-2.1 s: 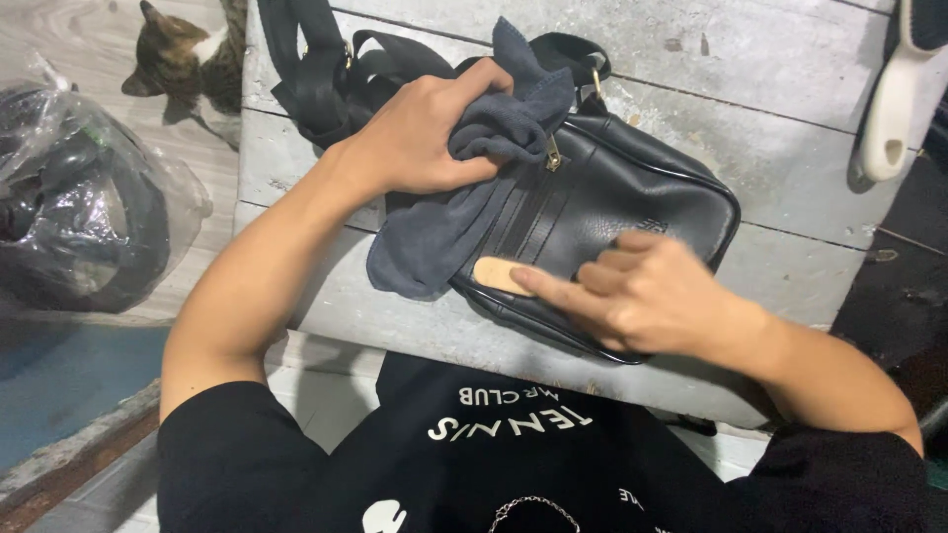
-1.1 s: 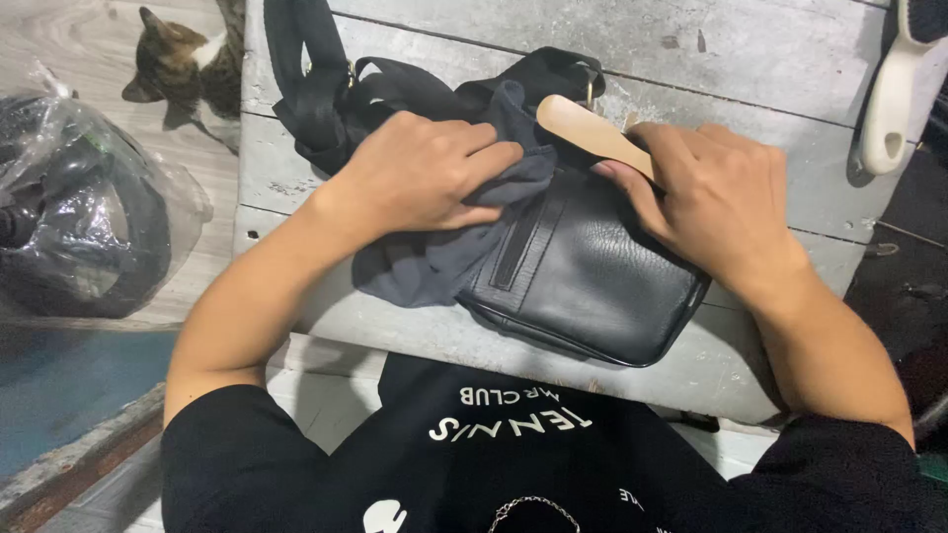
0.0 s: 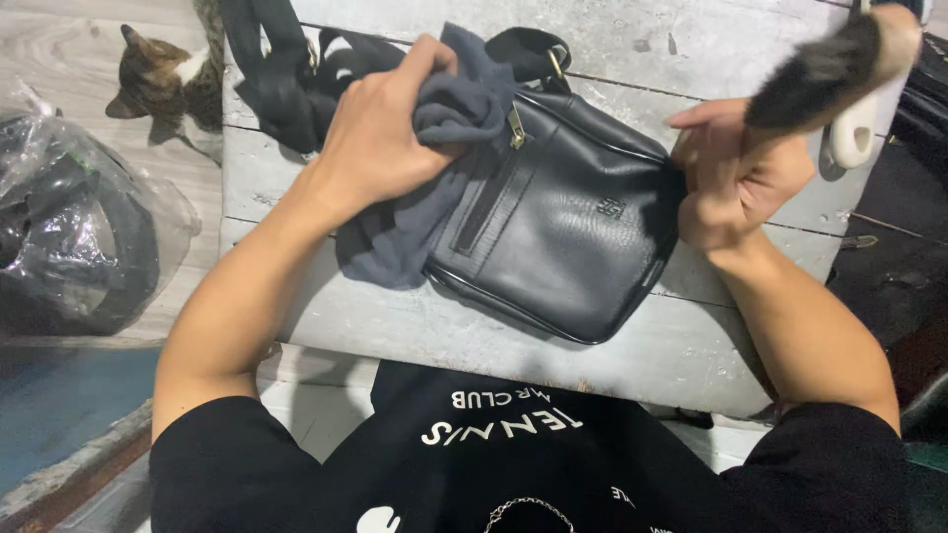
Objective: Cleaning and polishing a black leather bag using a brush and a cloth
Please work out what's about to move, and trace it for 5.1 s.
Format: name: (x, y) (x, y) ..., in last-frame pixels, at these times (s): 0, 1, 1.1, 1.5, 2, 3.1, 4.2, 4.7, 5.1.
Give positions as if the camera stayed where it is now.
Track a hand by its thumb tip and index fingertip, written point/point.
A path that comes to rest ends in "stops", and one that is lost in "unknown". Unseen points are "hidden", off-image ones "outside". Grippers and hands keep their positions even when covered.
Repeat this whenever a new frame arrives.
black leather shoulder bag: (554, 210) (538, 188) stops
wooden-handled brush: (822, 86) (666, 62) (603, 132) (577, 170) (622, 152) (599, 131) (587, 157) (601, 141) (607, 133)
left hand: (464, 137)/(446, 84) (441, 118)/(427, 60) (442, 118)/(427, 59) (444, 116)/(429, 59) (447, 115)/(430, 59) stops
right hand: (717, 134)/(699, 174) (628, 145)/(699, 131) (643, 138)/(687, 154) (590, 188)/(588, 141) (637, 169)/(635, 143) (614, 153)/(615, 115) (597, 187)/(586, 156) (608, 172)/(601, 132) (612, 174)/(611, 122)

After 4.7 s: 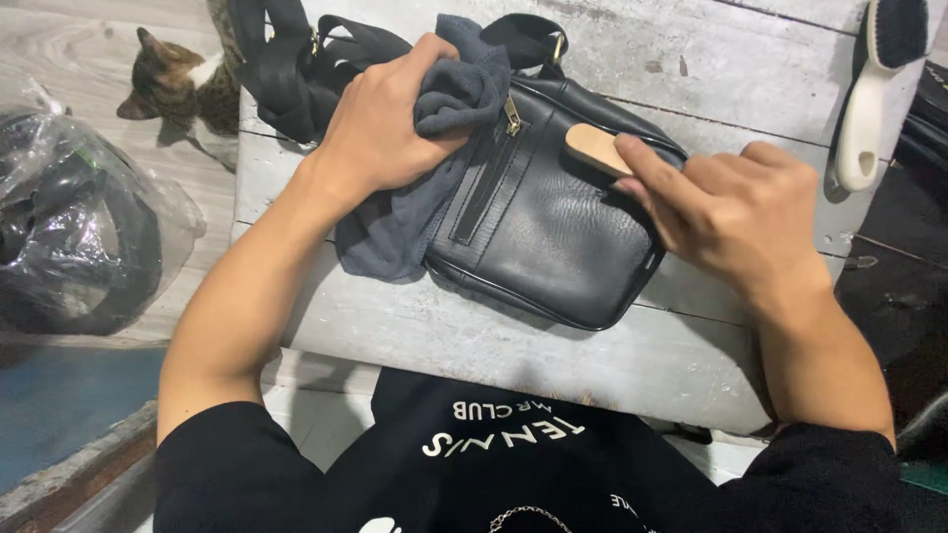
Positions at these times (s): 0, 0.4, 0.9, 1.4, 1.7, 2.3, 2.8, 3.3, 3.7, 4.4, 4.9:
wooden-handled brush: (613, 157) (619, 149) (613, 161) (631, 143) (562, 234) (569, 224) (535, 302) (549, 281) (551, 277) (626, 157) (634, 155)
right hand: (619, 187)/(614, 148) (623, 189)/(624, 139) (616, 190)/(615, 155) (632, 180)/(631, 138) (590, 248)/(574, 214) (613, 224)/(565, 203) (573, 305)/(543, 271) (581, 294)/(553, 260) (598, 282)/(566, 249) (638, 181)/(625, 148) (644, 179)/(633, 144)

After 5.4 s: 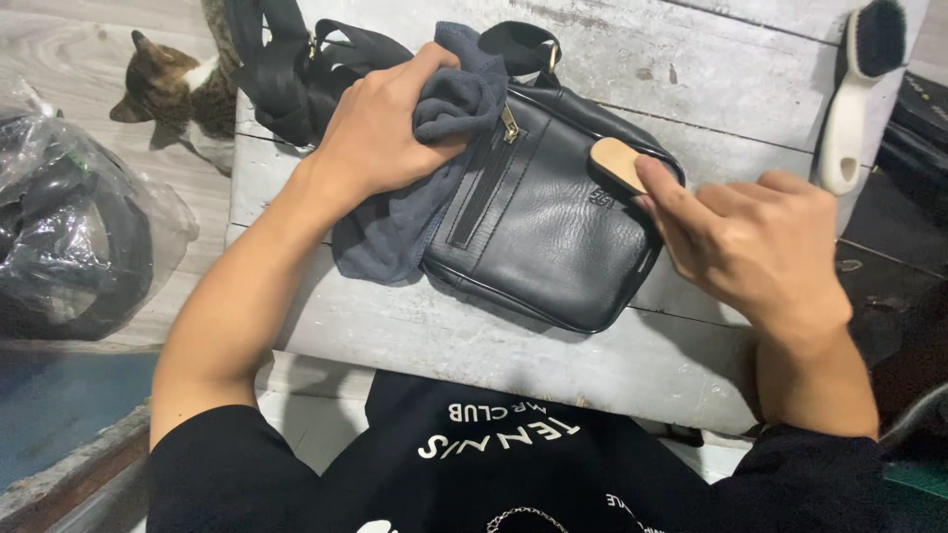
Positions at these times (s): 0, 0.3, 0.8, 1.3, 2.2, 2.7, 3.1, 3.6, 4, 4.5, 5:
black leather shoulder bag: (548, 206) (548, 206) (548, 206) (548, 206) (535, 194) (535, 191) (534, 182) (532, 186) (524, 173) stops
dark grey cloth: (425, 163) (426, 160) (426, 163) (468, 158) (493, 246) (508, 241) (481, 209) (477, 203) (465, 181) (456, 171) (457, 166)
wooden-handled brush: (631, 172) (612, 158) (600, 202) (612, 130) (632, 109) (630, 105) (639, 64) (606, 149) (654, 103) (642, 103) (628, 104)
left hand: (463, 137)/(450, 80) (464, 140)/(453, 80) (468, 135)/(453, 78) (498, 161)/(499, 132) (515, 295)/(527, 256) (537, 274)/(568, 230) (541, 174)/(547, 128) (532, 154)/(525, 115) (508, 117)/(517, 68) (549, 115)/(533, 52) (513, 102)/(516, 55)
right hand: (642, 191)/(634, 164) (627, 183)/(616, 149) (628, 220)/(607, 186) (625, 166)/(621, 130) (644, 137)/(652, 102) (647, 135)/(653, 100) (656, 110)/(661, 70) (625, 188)/(631, 123) (656, 145)/(668, 87) (656, 148)/(654, 100) (646, 144)/(644, 97)

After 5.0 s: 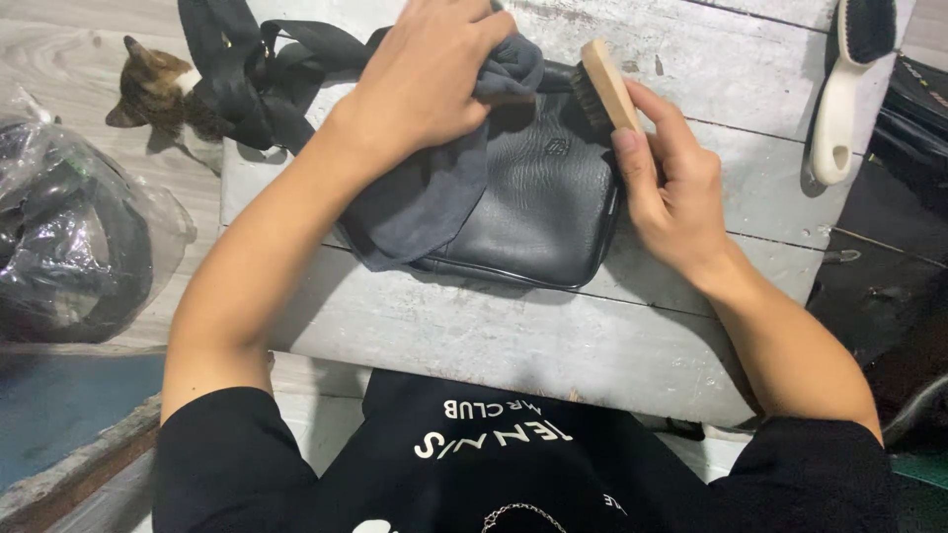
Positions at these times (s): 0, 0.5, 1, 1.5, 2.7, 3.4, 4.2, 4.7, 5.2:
black leather shoulder bag: (504, 170) (515, 175) (516, 168) (513, 153) (523, 136) (558, 105) (551, 89) stops
dark grey cloth: (441, 163) (449, 161) (445, 171) (448, 236) (392, 273) (433, 192) (430, 184) stops
wooden-handled brush: (607, 95) (657, 108) (692, 127) (667, 83) (711, 76) (575, 184) (592, 150) (640, 83) (570, 197)
left hand: (495, 97)/(496, 49) (453, 24)/(470, 60) (454, 25)/(463, 73) (439, 208)/(447, 188) (399, 214)/(395, 243) (531, 92)/(509, 18) (474, 117)/(498, 69) stops
right hand: (626, 135)/(624, 88) (663, 163)/(670, 100) (577, 212)/(657, 95) (597, 152)/(630, 110) (625, 152)/(660, 92) (614, 200)/(601, 159) (619, 178)/(609, 136) (647, 127)/(643, 84) (600, 202)/(584, 159)

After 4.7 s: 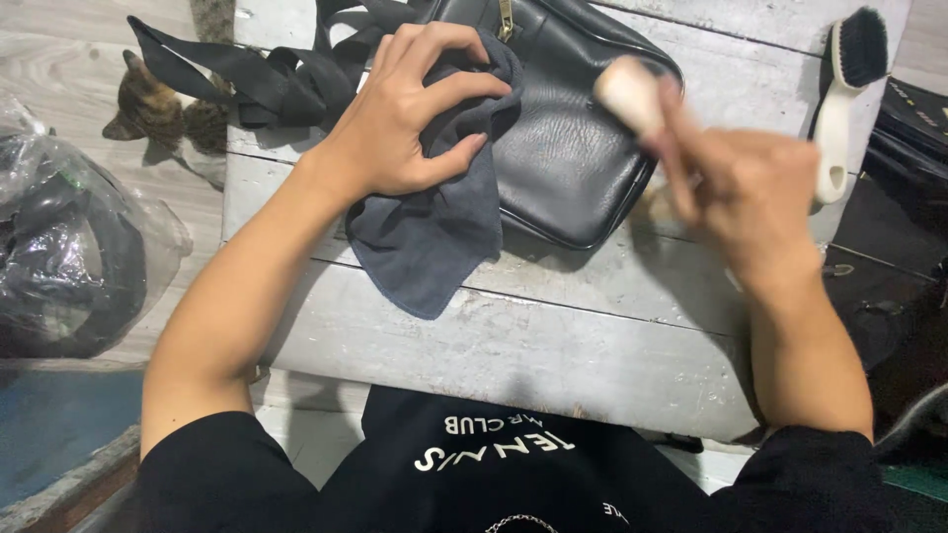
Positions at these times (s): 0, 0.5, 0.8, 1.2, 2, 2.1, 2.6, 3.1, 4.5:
wooden-handled brush: (640, 107) (572, 217) (565, 194) (557, 182) (629, 101) (617, 114) (558, 207) (568, 199) (639, 138)
right hand: (647, 149)/(644, 108) (602, 222)/(586, 180) (598, 210)/(578, 158) (587, 200)/(570, 154) (634, 142)/(634, 91) (625, 158)/(621, 112) (594, 224)/(574, 177) (604, 213)/(584, 170) (647, 190)/(645, 132)

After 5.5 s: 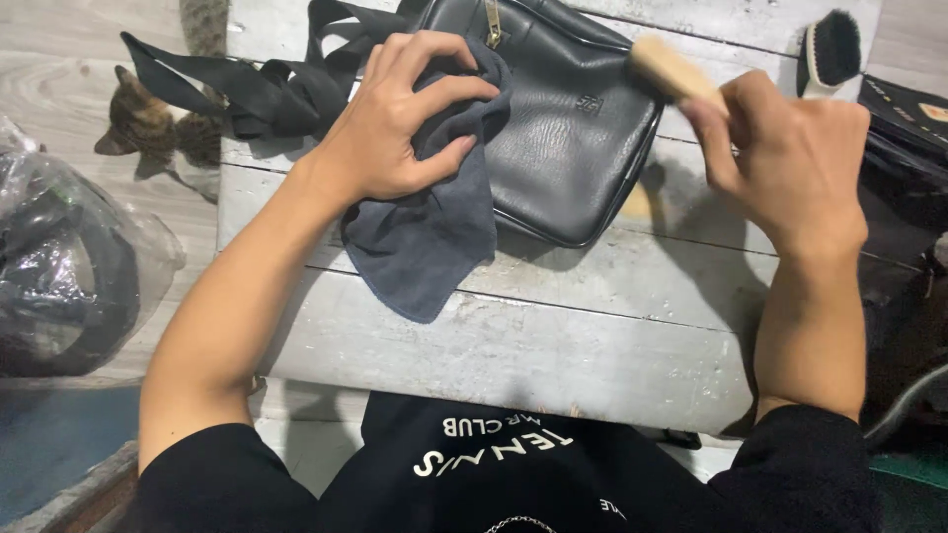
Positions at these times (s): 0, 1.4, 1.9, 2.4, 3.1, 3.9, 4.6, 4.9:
wooden-handled brush: (681, 80) (616, 152) (577, 198) (560, 217) (643, 104) (583, 184) (652, 92) (577, 185)
right hand: (681, 117)/(723, 131) (638, 180)/(665, 193) (626, 201)/(653, 224) (594, 227)/(623, 236) (648, 140)/(699, 169) (607, 204)/(625, 206) (646, 130)/(697, 161) (601, 207)/(634, 216)

